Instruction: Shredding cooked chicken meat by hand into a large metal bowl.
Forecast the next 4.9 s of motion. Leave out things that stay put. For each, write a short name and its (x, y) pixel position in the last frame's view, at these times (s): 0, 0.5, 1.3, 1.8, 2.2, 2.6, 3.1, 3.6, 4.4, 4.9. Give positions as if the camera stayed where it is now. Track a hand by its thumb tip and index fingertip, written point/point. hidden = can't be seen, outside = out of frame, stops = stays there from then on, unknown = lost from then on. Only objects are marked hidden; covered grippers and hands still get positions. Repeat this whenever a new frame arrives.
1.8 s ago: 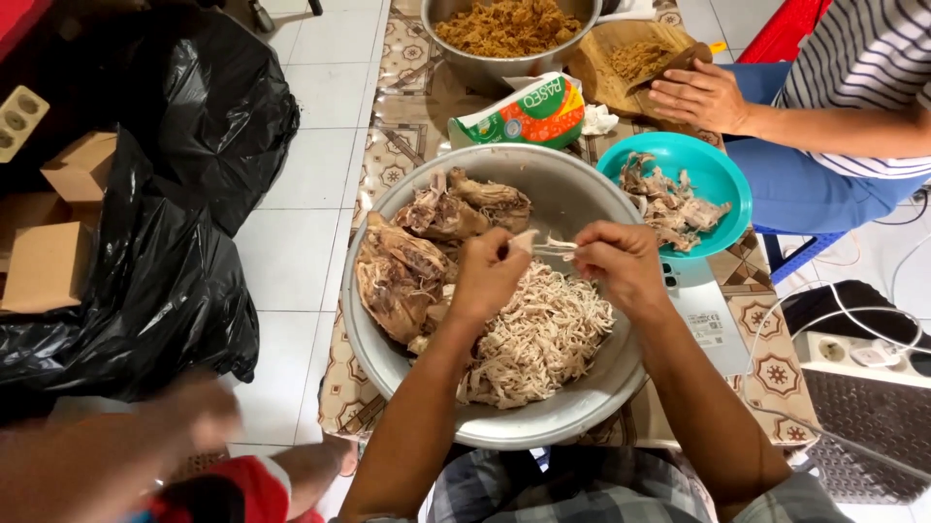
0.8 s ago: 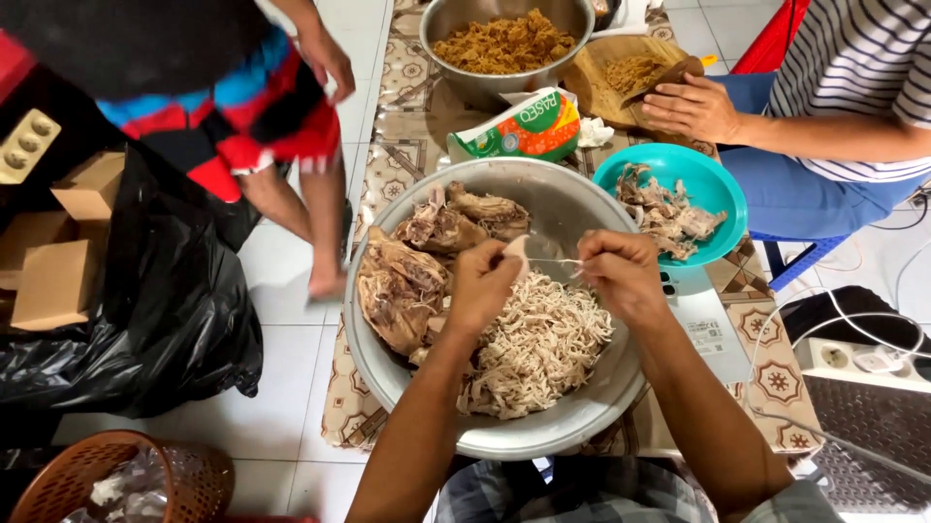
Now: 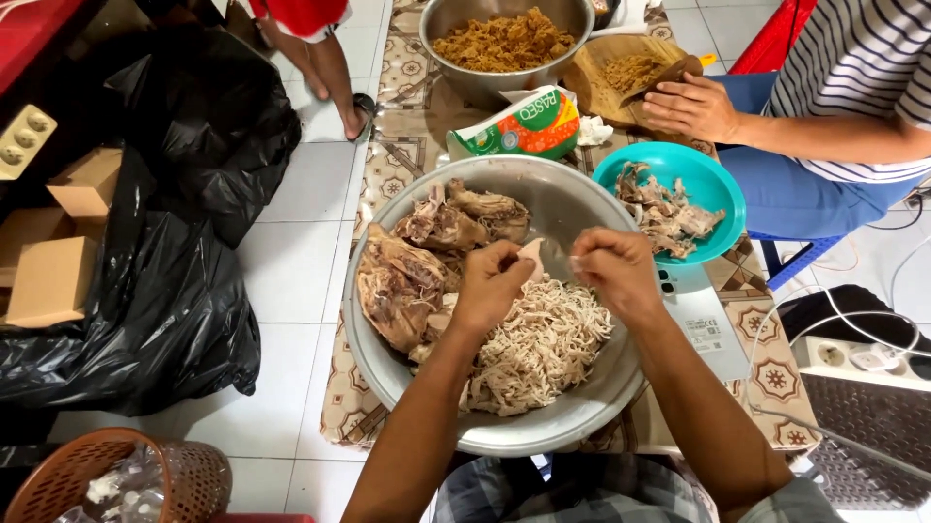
small piece of white chicken meat: (531, 256) (542, 260) (547, 258) (525, 246) (553, 260) (545, 267) (546, 271) (549, 267) (489, 244) (563, 254)
left hand: (532, 267)/(534, 265) (542, 268)/(540, 269) (547, 271)/(544, 272) (521, 257)/(524, 252) (551, 271)/(554, 257) (551, 276)/(552, 275) (549, 276)/(548, 278) (552, 274)/(555, 273) (490, 236)/(492, 232) (544, 263)/(542, 261)
right hand: (573, 260)/(572, 264) (572, 262)/(566, 266) (557, 270)/(554, 272) (589, 257)/(591, 262) (560, 262)/(557, 263) (560, 276)/(554, 277) (557, 272)/(551, 278) (561, 268)/(561, 265) (565, 252)/(561, 240) (554, 266)/(557, 246)

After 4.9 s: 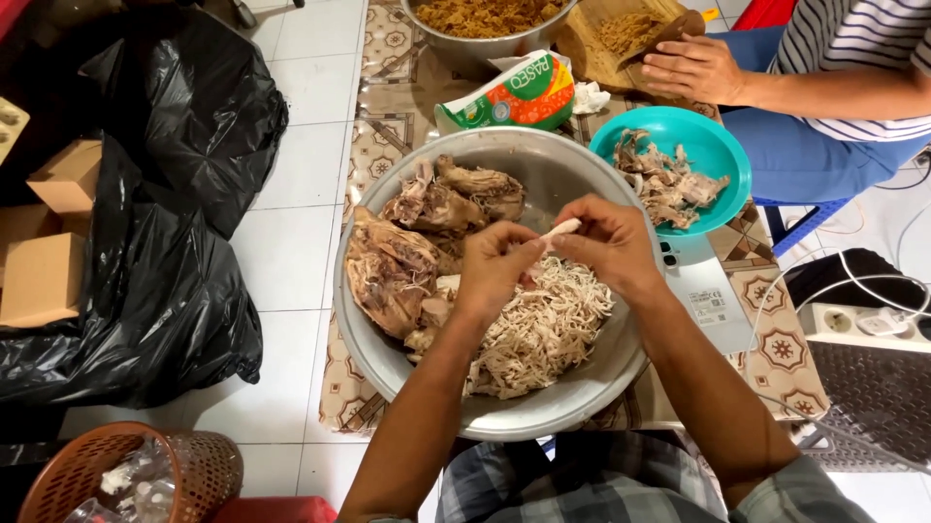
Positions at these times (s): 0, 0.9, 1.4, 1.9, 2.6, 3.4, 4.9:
small piece of white chicken meat: (559, 231) (542, 235) (523, 227) (541, 235) (521, 230) (548, 241) (544, 226)
left hand: (539, 241)/(537, 239) (549, 247)/(546, 250) (521, 232)/(525, 231) (543, 248)/(540, 249) (523, 237)/(528, 236) (539, 252)/(536, 254) (543, 238)/(541, 239)
right hand: (549, 244)/(552, 223) (559, 246)/(553, 247) (576, 231)/(576, 240) (553, 246)/(549, 248) (563, 248)/(561, 250) (562, 249)/(558, 252) (550, 248)/(548, 249)

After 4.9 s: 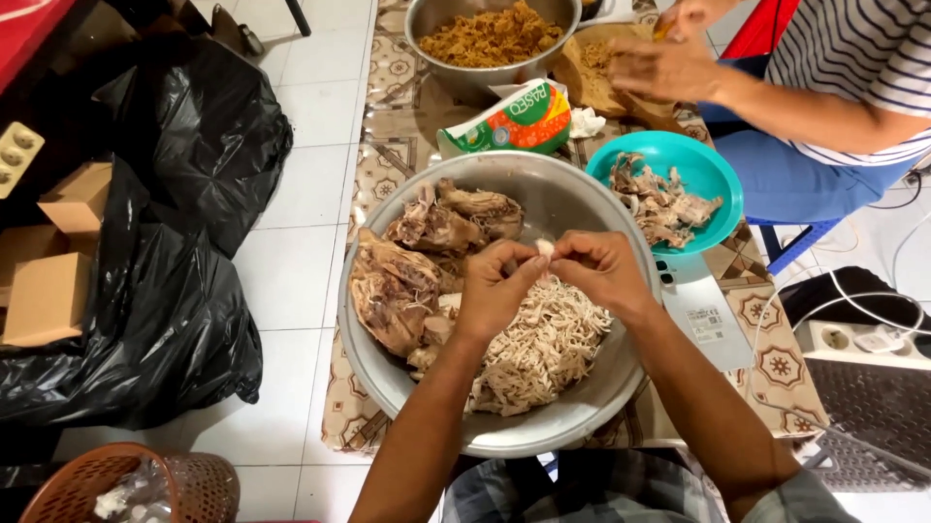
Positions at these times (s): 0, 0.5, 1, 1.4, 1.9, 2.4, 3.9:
right hand: (550, 270)/(548, 271) (556, 270)/(555, 276) (571, 257)/(572, 263) (563, 261)/(562, 267) (557, 263)/(555, 268) (555, 263)/(554, 269) (555, 256)/(556, 261)

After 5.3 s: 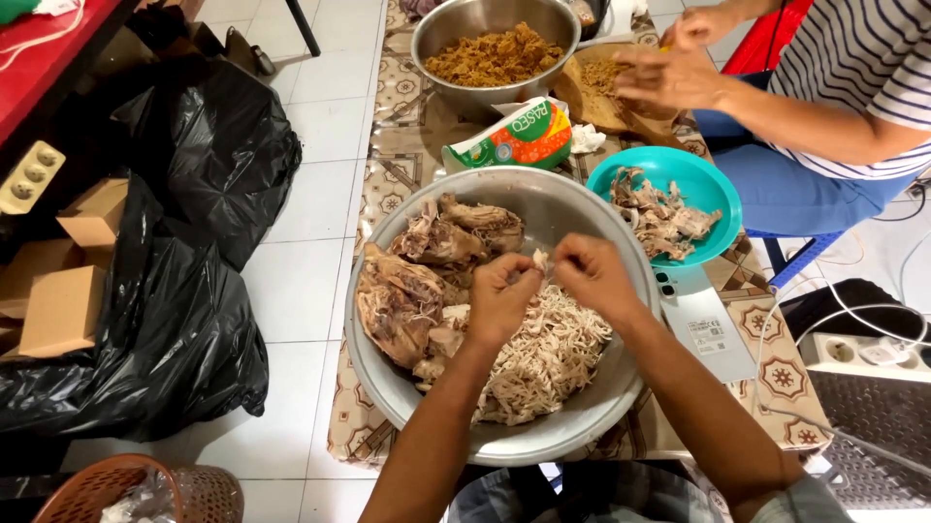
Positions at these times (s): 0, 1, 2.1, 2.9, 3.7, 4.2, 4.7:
small piece of white chicken meat: (540, 260) (549, 269) (540, 261) (545, 260) (562, 267) (541, 257) (545, 264)
right hand: (558, 270)/(555, 273) (557, 278)/(556, 284) (550, 274)/(547, 274) (563, 263)/(565, 268) (575, 267)/(576, 269) (545, 269)/(545, 270) (563, 265)/(565, 270)

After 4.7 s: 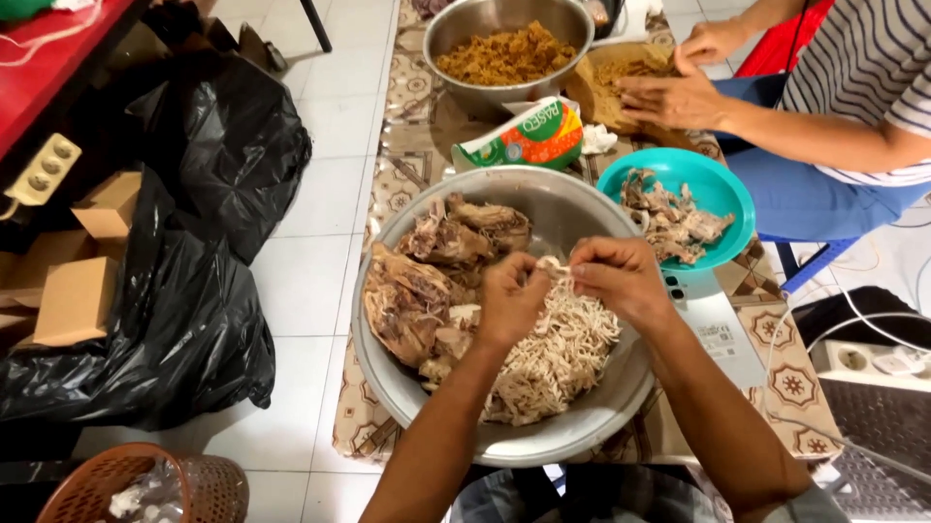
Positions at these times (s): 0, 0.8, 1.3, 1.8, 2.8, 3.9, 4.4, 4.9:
small piece of white chicken meat: (553, 267) (551, 263) (552, 270) (550, 272) (536, 272) (548, 285) (493, 293) (498, 278)
handful of shredded chicken: hidden hidden hidden hidden hidden hidden (528, 321) (605, 320)
left hand: (547, 277)/(552, 277) (550, 271)/(553, 276) (553, 278)/(554, 281) (551, 280)/(551, 282) (539, 276)/(540, 278) (537, 293)/(534, 298) (494, 298)/(501, 284) (493, 288)/(503, 270)
right hand: (571, 269)/(572, 274) (559, 275)/(553, 274) (571, 274)/(566, 278) (561, 278)/(555, 281) (578, 269)/(571, 269) (589, 270)/(595, 278) (539, 358)/(522, 330) (618, 315)/(593, 305)

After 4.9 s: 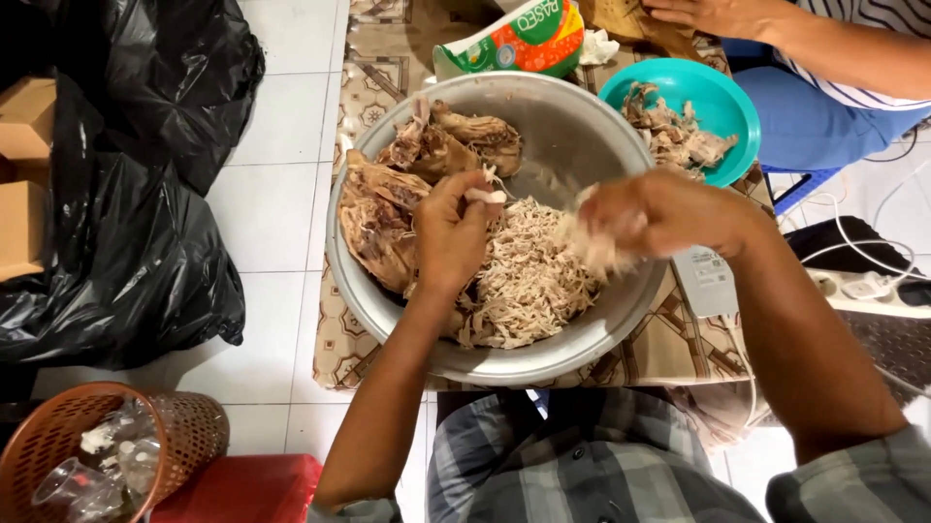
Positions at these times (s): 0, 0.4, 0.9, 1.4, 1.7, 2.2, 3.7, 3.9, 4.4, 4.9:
small piece of white chicken meat: (486, 195) (501, 162) (509, 188) (538, 185) (538, 181) (537, 176) (513, 169) (527, 176) (530, 183) (536, 173)
left hand: (481, 206)/(492, 185) (487, 162)/(498, 157) (508, 171)/(509, 168) (528, 174)/(528, 171) (524, 185)/(533, 174) (537, 184)/(529, 152) (514, 180)/(509, 172) (529, 188)/(524, 183) (529, 194)/(528, 197) (532, 183)/(531, 182)
right hand: (615, 235)/(587, 226) (509, 236)/(508, 222) (554, 200)/(538, 181) (567, 188)/(565, 161) (580, 191)/(575, 184) (549, 197)/(551, 189) (543, 188)/(535, 177) (537, 190)/(529, 181) (559, 190)/(549, 189) (554, 188)/(549, 186)

